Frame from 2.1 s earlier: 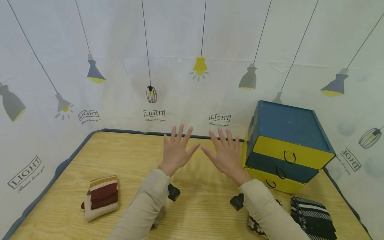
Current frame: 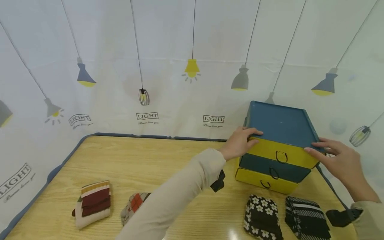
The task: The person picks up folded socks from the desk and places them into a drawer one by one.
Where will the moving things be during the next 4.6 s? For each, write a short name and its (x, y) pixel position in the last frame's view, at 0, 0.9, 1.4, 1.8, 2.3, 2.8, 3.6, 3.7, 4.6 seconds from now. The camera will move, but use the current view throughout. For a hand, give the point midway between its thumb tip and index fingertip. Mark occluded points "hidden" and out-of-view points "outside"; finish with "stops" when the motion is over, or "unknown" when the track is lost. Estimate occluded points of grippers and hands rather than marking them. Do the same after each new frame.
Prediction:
blue and yellow three-drawer organizer: (279, 143) (249, 145) (219, 141) (206, 138) (199, 136) stops
yellow drawer: (282, 153) (251, 155) (221, 152) (208, 147) (199, 144) stops
blue drawer: (274, 168) (247, 172) (218, 167) (205, 163) (197, 160) stops
left hand: (258, 137) (228, 142) (199, 140) (187, 137) (179, 133) (179, 134) (177, 133) (177, 133) (194, 149)
right hand: (305, 146) (273, 148) (242, 142) (228, 136) (219, 135) (219, 135) stops

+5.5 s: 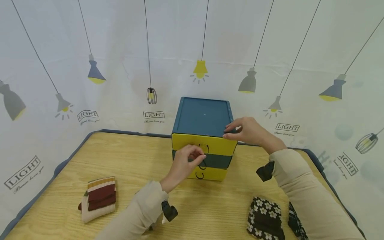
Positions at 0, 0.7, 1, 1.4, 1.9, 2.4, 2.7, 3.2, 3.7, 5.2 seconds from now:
yellow drawer: (204, 143) (203, 156) (203, 162) (203, 168) stops
maroon socks with striped cuffs: (100, 197) (100, 197) (100, 197) (100, 197) (100, 197) (100, 197) (100, 197) (100, 197) (99, 197) (164, 141)
left hand: (205, 154) (203, 176) (202, 187) (203, 199) (197, 196) (139, 173) (117, 167) (108, 177) (105, 180) (161, 128)

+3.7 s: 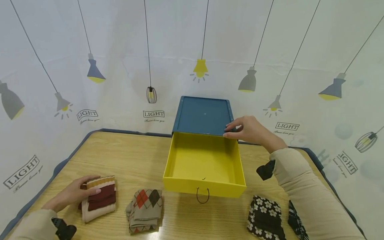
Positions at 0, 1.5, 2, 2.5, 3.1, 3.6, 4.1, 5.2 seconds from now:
maroon socks with striped cuffs: (100, 197) (160, 140) (209, 143) (219, 156) (220, 162) (218, 166) stops
left hand: (105, 179) (161, 127) (213, 129) (222, 142) (223, 148) (218, 144) (199, 146) (150, 190)

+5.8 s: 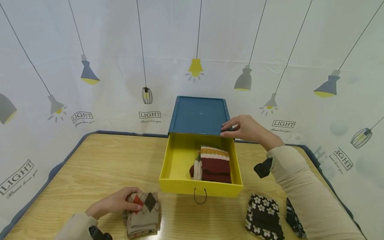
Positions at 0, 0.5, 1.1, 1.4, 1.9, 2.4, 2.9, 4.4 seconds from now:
beige argyle socks: (143, 213) (141, 213) (118, 179) (135, 163) (184, 141) (188, 152) (191, 157) (188, 160)
left hand: (145, 199) (142, 196) (117, 162) (132, 146) (179, 127) (189, 138) (193, 145) (193, 131)

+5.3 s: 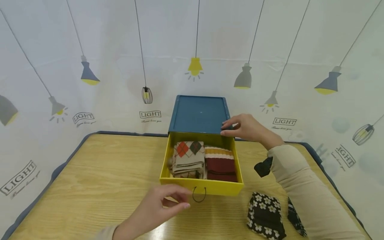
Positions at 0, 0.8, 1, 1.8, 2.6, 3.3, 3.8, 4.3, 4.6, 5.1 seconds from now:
yellow drawer: (202, 166) (201, 165) (201, 165) (201, 154) (201, 142) stops
maroon socks with striped cuffs: (220, 165) (220, 165) (220, 165) (217, 146) hidden hidden hidden hidden hidden hidden
beige argyle socks: (188, 159) (188, 159) (188, 159) (189, 143) hidden hidden hidden hidden hidden hidden
left hand: (192, 195) (203, 198) (203, 197) (204, 170) (203, 149) (200, 145) (185, 129) (181, 130) stops
right hand: (221, 131) (221, 131) (221, 131) (221, 131) (221, 131) (221, 131) (221, 131) (223, 132) (222, 140) (201, 164)

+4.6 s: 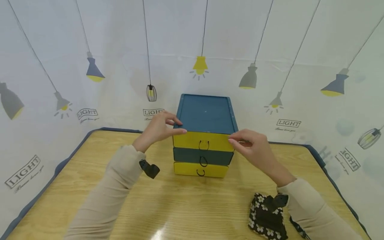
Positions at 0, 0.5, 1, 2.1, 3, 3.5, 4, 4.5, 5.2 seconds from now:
blue drawer: (203, 157) (203, 157) (202, 156) (201, 178) (202, 182) stops
black socks with white flowers: (266, 217) (266, 217) (266, 217) (266, 217) (266, 217) (266, 217) (266, 217) (263, 214) (261, 205)
right hand: (227, 140) (204, 164) (203, 166) (200, 214) (213, 218) (259, 185) (261, 194) (261, 197) (266, 180)

